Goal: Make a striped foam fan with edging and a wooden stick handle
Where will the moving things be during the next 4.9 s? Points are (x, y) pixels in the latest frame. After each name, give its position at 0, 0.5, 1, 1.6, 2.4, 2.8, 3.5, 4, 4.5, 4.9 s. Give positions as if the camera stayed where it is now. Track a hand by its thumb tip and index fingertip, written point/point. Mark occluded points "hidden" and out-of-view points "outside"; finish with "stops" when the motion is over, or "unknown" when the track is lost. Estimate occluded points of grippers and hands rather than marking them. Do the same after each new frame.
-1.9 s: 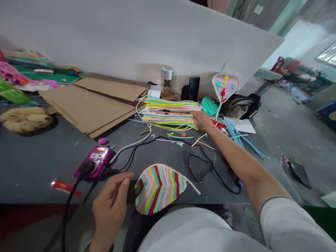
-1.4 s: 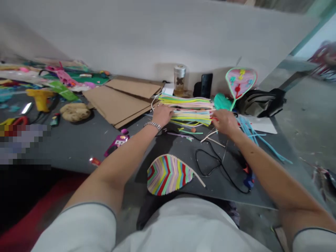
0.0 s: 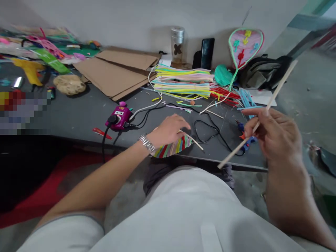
striped leaf-shaped fan: (172, 146) (165, 148) (160, 145) (164, 139) (176, 139) (179, 144) (174, 151) (175, 145) stops
long pale pink pipe cleaner: (261, 118) (252, 132) (225, 137) (205, 117) (192, 104) stops
left hand: (185, 134)/(188, 132) (182, 138)/(181, 138) (180, 134)/(179, 135) (172, 120)/(170, 119) (181, 119)/(177, 116) (179, 122)/(176, 122) (175, 128)/(176, 126) (175, 121)/(178, 118) (176, 125)/(177, 125) (161, 137)/(162, 136)
right hand: (260, 107)/(243, 112) (242, 127)/(233, 131) (214, 130)/(209, 136) (202, 116)/(199, 120) (187, 114)/(184, 117) (188, 122)/(184, 124) (184, 123)/(180, 124) (189, 115)/(185, 116) (189, 122)/(185, 119) (184, 123)/(182, 123)

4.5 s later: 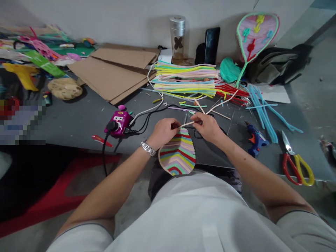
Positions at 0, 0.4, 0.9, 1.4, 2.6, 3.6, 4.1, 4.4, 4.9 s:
striped leaf-shaped fan: (177, 152) (178, 152) (186, 153) (187, 145) stops
blue hot glue gun: (256, 139) (256, 139) (256, 139) (256, 139) (256, 139) (256, 139) (256, 139) (261, 137) (270, 134)
left hand: (180, 129)/(181, 128) (165, 143)/(165, 141) (175, 147)/(173, 140) (171, 138)/(170, 132) (175, 126)/(177, 125) (176, 126)/(177, 125) (177, 124)/(180, 123) (178, 122)/(180, 122) (180, 121)/(179, 122)
right hand: (194, 124)/(189, 122) (188, 125)/(186, 127) (191, 119)/(190, 120) (187, 116)/(184, 117) (183, 120)/(178, 123) (185, 122)/(182, 124) (182, 123)/(177, 124) (230, 131)/(228, 127) (265, 139)/(268, 144)

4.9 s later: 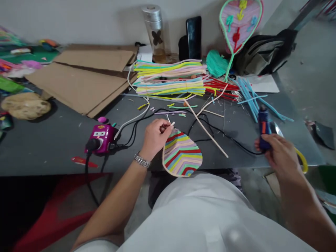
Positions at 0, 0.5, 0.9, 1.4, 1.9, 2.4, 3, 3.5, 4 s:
blue hot glue gun: (264, 128) (227, 123) (191, 126) (186, 129) (185, 130) (186, 129) (189, 129) (191, 130) (187, 130)
left hand: (170, 127)/(170, 128) (164, 128)/(165, 129) (163, 128)/(162, 130) stops
right hand: (259, 135)/(263, 140) (218, 134)/(215, 131) (184, 134)/(198, 141) (181, 137)/(190, 142) (180, 138)/(186, 140) (181, 138)/(190, 141) (184, 137)/(193, 140) (186, 138)/(195, 141) (183, 139)/(188, 141)

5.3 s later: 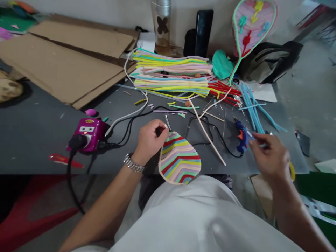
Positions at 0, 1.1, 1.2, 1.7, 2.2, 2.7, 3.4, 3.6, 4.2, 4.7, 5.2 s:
left hand: (166, 129)/(166, 131) (162, 136)/(169, 127) (163, 135)/(169, 127) stops
right hand: (244, 139)/(245, 135) (177, 132)/(176, 135) (177, 133)/(176, 136) (180, 134)/(177, 137) (178, 136)/(178, 139) (178, 137)/(179, 141) (180, 137)/(178, 141) (180, 137)/(178, 141) (180, 137)/(178, 140) stops

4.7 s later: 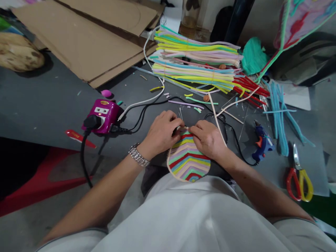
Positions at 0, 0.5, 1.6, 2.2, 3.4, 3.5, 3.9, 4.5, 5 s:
striped leaf-shaped fan: (188, 156) (188, 156) (188, 155) (188, 155) (188, 155) (188, 156) (186, 160) (188, 161) (195, 171)
left hand: (177, 131)/(182, 128) (177, 131)/(180, 128) (178, 130)/(181, 128) (178, 130)/(181, 127) (178, 130)/(178, 128) (177, 130)/(177, 128) (177, 130)/(177, 130) (173, 134)/(170, 128) (186, 145)/(180, 139)
right hand: (195, 132)/(190, 135) (195, 131)/(191, 135) (196, 125)/(189, 127) (195, 124)/(187, 125) (194, 125)/(188, 127) (194, 125)/(188, 128) (193, 134)/(188, 132) (193, 137)/(187, 134) (202, 146)/(197, 144)

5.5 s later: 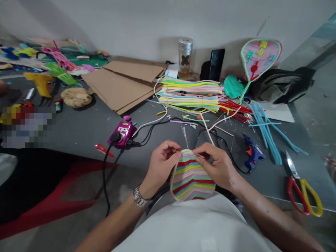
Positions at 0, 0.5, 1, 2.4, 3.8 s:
left hand: (182, 153)/(179, 150) (180, 155)/(183, 155) (177, 156)/(186, 151) unknown

